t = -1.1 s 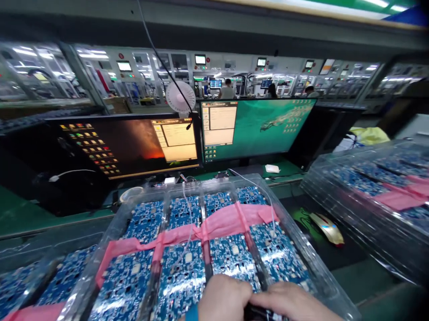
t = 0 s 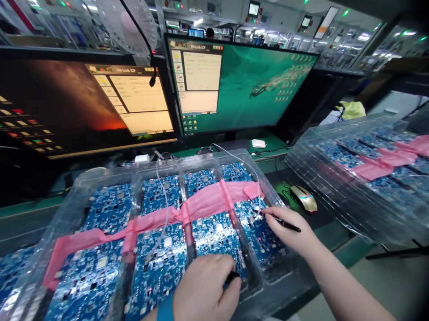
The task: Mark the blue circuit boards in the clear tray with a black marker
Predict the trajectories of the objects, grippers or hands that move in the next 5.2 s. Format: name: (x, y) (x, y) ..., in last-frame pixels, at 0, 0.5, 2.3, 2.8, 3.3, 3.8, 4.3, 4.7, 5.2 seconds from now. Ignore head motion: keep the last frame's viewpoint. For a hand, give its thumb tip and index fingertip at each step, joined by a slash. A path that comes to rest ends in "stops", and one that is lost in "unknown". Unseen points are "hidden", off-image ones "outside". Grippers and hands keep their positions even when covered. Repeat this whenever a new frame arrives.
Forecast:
black marker: (284, 223) (295, 253) (262, 267) (265, 277) (266, 276) (261, 274) (262, 278) (263, 282) (262, 282)
black marker cap: (232, 276) (228, 256) (229, 273) (233, 278) (234, 279) (233, 276) hidden hidden hidden
white connector cable: (246, 164) (246, 164) (244, 166) (242, 164) (243, 164) (252, 130) stops
left hand: (237, 280)/(233, 285) (230, 262)/(233, 257) (231, 281)/(233, 270) (240, 287)/(234, 276) (234, 289)/(235, 280) (236, 283)/(232, 276) (242, 285)/(236, 283) (243, 295)/(235, 285) (243, 292)/(235, 286)
right hand: (268, 216)/(262, 212) (287, 236)/(274, 242) (259, 219)/(254, 215) (253, 219)/(250, 220) (254, 216)/(255, 223) (235, 171)/(238, 175) (231, 172)/(235, 176) stops

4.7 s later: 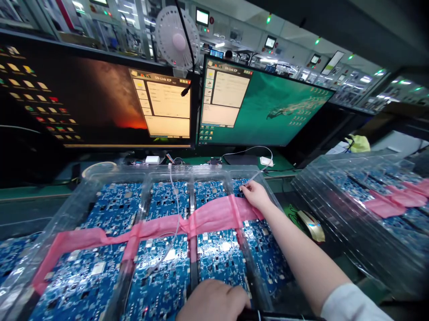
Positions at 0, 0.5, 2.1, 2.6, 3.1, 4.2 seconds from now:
black marker: (278, 317) (278, 317) (273, 313) hidden hidden (219, 260)
white connector cable: (268, 151) (268, 151) (272, 162) stops
left hand: outside/(245, 317) outside/(245, 318) (244, 320)/(237, 307) unknown
right hand: (241, 186)/(244, 190) (242, 187)/(245, 191) (306, 210)/(305, 212) (301, 220)/(298, 220) (275, 259)/(267, 234) (200, 252)/(191, 257)

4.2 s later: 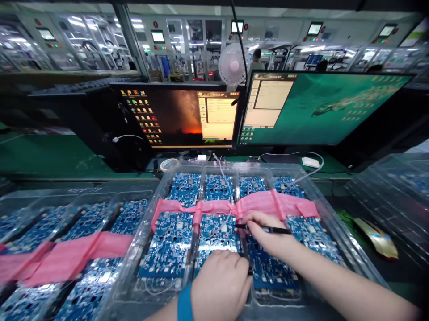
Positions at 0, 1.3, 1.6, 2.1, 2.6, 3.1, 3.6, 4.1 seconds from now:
black marker: (267, 229) (271, 233) (272, 258) (263, 271) (235, 272) (240, 274) (246, 255) (251, 220)
black marker cap: (249, 272) (232, 246) (240, 263) (232, 237) (223, 253) (227, 253) (226, 227) (236, 198)
white connector cable: (229, 185) (229, 185) (229, 185) (229, 185) (225, 186) (224, 187) (220, 155) (220, 155)
left hand: (249, 279)/(247, 276) (235, 252)/(237, 244) (241, 268)/(250, 265) (220, 239)/(219, 226) (212, 235)/(208, 243) (207, 230)/(206, 237) (212, 183)/(211, 186) (213, 179)/(211, 183)
right hand: (251, 221)/(244, 224) (261, 224)/(255, 235) (249, 247)/(230, 248) (241, 266)/(229, 245) (229, 283)/(228, 269) (238, 291)/(236, 273) (236, 256)/(226, 241) (243, 218)/(233, 205)

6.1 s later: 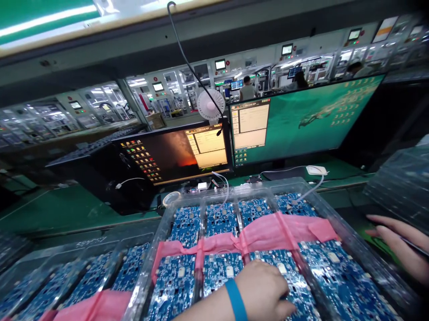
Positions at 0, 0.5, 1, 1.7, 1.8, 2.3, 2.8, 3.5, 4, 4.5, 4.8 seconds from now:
black marker: hidden (332, 295) (342, 252) (319, 200) (319, 201) (332, 202) (251, 208) (238, 208) (278, 216) (298, 230) (295, 244)
black marker cap: hidden (284, 283) (274, 266) (274, 263) (274, 264) (274, 266) hidden hidden (277, 261) (259, 242) (267, 250)
left hand: (295, 314)/(285, 295) (294, 293)/(283, 283) (290, 280)/(275, 273) (287, 269)/(273, 271) (287, 268)/(274, 272) (287, 271)/(274, 274) (299, 310)/(284, 289) (292, 303)/(281, 292) (283, 271)/(280, 261) (265, 245)/(266, 239) (273, 256)/(278, 246)

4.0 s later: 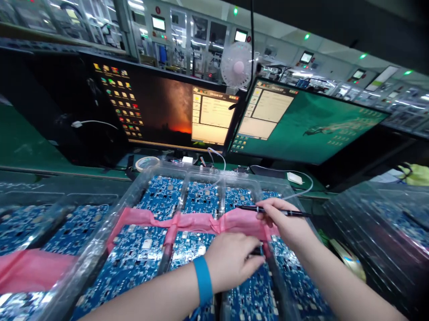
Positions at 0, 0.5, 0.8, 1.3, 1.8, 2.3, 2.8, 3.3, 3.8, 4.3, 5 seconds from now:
black marker: (273, 210) (288, 227) (280, 239) (278, 235) (276, 244) (275, 242) (274, 241) (274, 236) (273, 242) (268, 239) (273, 241)
black marker cap: (256, 251) (244, 230) (251, 239) (253, 242) (252, 247) (251, 246) (251, 245) (249, 241) (246, 244) (242, 247) (243, 242)
white connector cable: (309, 177) (309, 177) (309, 177) (309, 177) (303, 170) (297, 167) (307, 166) (259, 170) stops
left hand: (261, 261)/(258, 250) (250, 234)/(251, 229) (255, 246)/(262, 237) (255, 245)/(259, 245) (254, 252)/(255, 250) (254, 250)/(255, 248) (254, 250)/(255, 249) (253, 246)/(254, 246) (250, 251)/(256, 247) (248, 250)/(255, 245) (247, 245)/(248, 240)
right hand: (262, 204)/(256, 207) (284, 215)/(276, 225) (267, 224)/(253, 225) (263, 240)/(251, 228) (268, 205)/(268, 202) (269, 199)/(269, 207) (277, 194)/(278, 202) (298, 194)/(286, 193) (249, 252)/(233, 229) (241, 239)/(230, 233) (244, 236)/(232, 229)

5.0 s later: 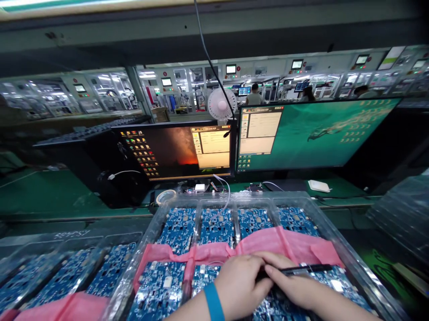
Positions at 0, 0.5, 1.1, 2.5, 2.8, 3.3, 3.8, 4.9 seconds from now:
black marker: (298, 270) (297, 272) (296, 272) (255, 295) (255, 296) (255, 296) (253, 292) (253, 291)
black marker cap: (264, 273) (262, 271) (263, 269) (232, 254) stops
white connector cable: (227, 185) (227, 186) (219, 183) (184, 184) (183, 190) stops
left hand: (268, 277)/(269, 271) (210, 224)/(206, 226) (210, 216)/(207, 220) (166, 204)/(174, 205) (152, 209)/(162, 208) (151, 204)/(157, 203) (169, 213)/(163, 207) (168, 213)/(162, 207)
right hand: (262, 265)/(250, 258) (265, 265)/(252, 258) (266, 266)/(251, 260) (238, 278)/(227, 267) (239, 279)/(228, 267) stops

